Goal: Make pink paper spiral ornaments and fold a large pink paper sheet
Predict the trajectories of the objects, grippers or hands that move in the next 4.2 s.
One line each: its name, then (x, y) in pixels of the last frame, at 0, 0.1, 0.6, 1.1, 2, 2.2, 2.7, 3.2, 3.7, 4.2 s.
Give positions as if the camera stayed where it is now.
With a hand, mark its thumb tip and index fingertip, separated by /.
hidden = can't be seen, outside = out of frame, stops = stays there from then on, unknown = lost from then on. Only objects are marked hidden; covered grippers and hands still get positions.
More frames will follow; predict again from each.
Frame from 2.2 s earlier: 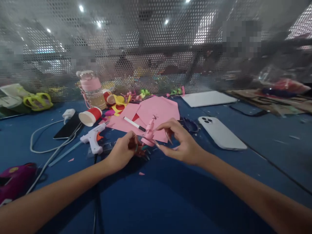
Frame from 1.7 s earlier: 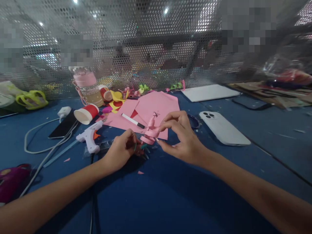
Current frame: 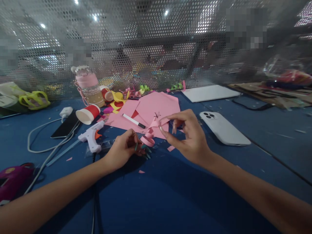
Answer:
right hand: (166, 130)/(165, 120) (166, 130)/(166, 119) (163, 132)/(163, 122) (161, 135)/(158, 123) (164, 132)/(166, 123) (165, 132)/(168, 123) (162, 134)/(162, 126) (159, 140)/(160, 127) (158, 140)/(155, 134) (162, 138)/(162, 130)

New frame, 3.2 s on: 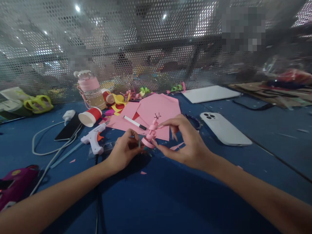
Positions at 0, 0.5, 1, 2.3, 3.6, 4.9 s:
right hand: (160, 141)/(161, 128) (159, 141)/(156, 136) (163, 139)/(163, 131) (164, 135)/(162, 122) (168, 130)/(172, 120) (160, 143)/(160, 131)

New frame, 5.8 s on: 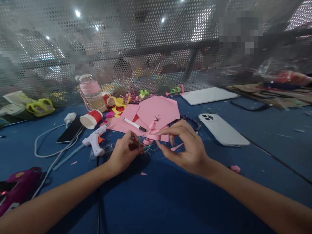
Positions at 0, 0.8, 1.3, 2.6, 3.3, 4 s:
pink paper spiral: (152, 133) (151, 135) (152, 136) (141, 129) (149, 133) (151, 136)
teal-handled tool: (147, 148) (144, 150) (145, 151) (141, 147) (144, 150) (139, 149)
left hand: (146, 147)/(137, 142) (146, 149)/(137, 143) (147, 150)/(138, 143) (143, 145)/(129, 141) (146, 149)/(133, 144) (147, 151)/(134, 145)
right hand: (162, 141)/(160, 134) (161, 140)/(160, 129) (163, 135)/(160, 128) (156, 146)/(154, 134) (147, 147)/(146, 133) (148, 144)/(147, 131)

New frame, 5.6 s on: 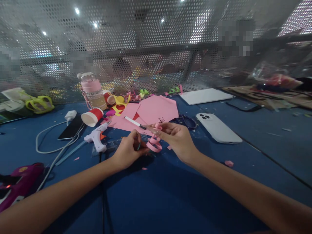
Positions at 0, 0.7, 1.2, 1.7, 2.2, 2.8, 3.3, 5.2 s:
pink paper spiral: (156, 138) (148, 130) (148, 130) (141, 125) (151, 134) (165, 152) (165, 155) (158, 149)
magenta disc: (111, 112) (111, 112) (111, 112) (111, 112) (111, 112) (111, 112) (111, 112) (121, 112)
teal-handled tool: (142, 148) (140, 145) (141, 145) (142, 141) (136, 145) hidden hidden hidden
large pink paper sheet: (157, 110) (157, 110) (157, 110) (157, 110) (157, 110) (157, 110) (155, 111) (149, 106)
left hand: (149, 149)/(138, 143) (146, 144)/(134, 139) (146, 146)/(135, 140) (143, 139)/(129, 136) (145, 145)/(134, 142) (146, 153)/(143, 154) (146, 155)/(144, 157) (143, 154)/(140, 154)
right hand: (152, 131)/(154, 129) (144, 144)/(148, 129) (144, 143)/(145, 129) (150, 138)/(148, 124) (159, 131)/(161, 112) (149, 139)/(141, 131) (147, 127)/(144, 112) (121, 111)/(120, 111)

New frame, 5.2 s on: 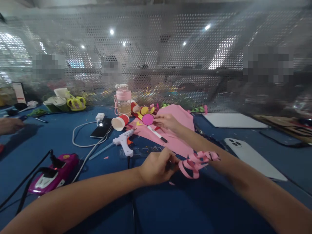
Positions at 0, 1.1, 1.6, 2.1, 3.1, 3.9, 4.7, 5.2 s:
pink paper spiral: (196, 162) (251, 199) (255, 196) (166, 128) (175, 132) stops
white hot glue gun: (123, 141) (123, 138) (142, 125) (210, 131) (210, 152) (210, 152) stops
magenta disc: (148, 120) hidden (171, 154) stops
left hand: (178, 165)/(175, 164) (196, 181)/(195, 187) (195, 177)/(198, 186) (166, 139)/(157, 131) (166, 145)/(164, 137) stops
right hand: (152, 119)/(149, 118) (119, 153)/(128, 147) (144, 133)/(144, 133) (208, 137)/(204, 141) (204, 151)/(208, 166) (204, 151)/(216, 168) (207, 150)/(207, 165) (207, 151)/(205, 165)

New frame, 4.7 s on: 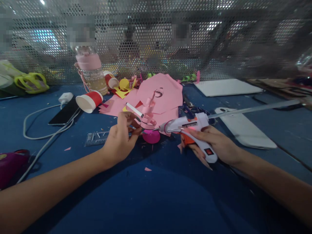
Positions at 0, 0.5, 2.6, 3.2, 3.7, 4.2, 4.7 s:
pink paper spiral: (150, 112) (150, 111) (103, 39) (158, 117) (163, 118) (163, 119) (161, 119)
white hot glue gun: (193, 127) (193, 128) hidden (95, 118) stops
left hand: (139, 130)/(135, 121) (139, 129)/(136, 121) (96, 82)/(89, 60) (149, 136)/(139, 121) (148, 145)/(140, 116) (148, 143)/(141, 119) (150, 143)/(143, 119)
right hand: (186, 130)/(185, 147) (186, 131)/(184, 146) (108, 129)/(101, 126) (154, 111)/(155, 113) (158, 113)/(162, 113) (157, 118)/(160, 116) (156, 121)/(157, 117)

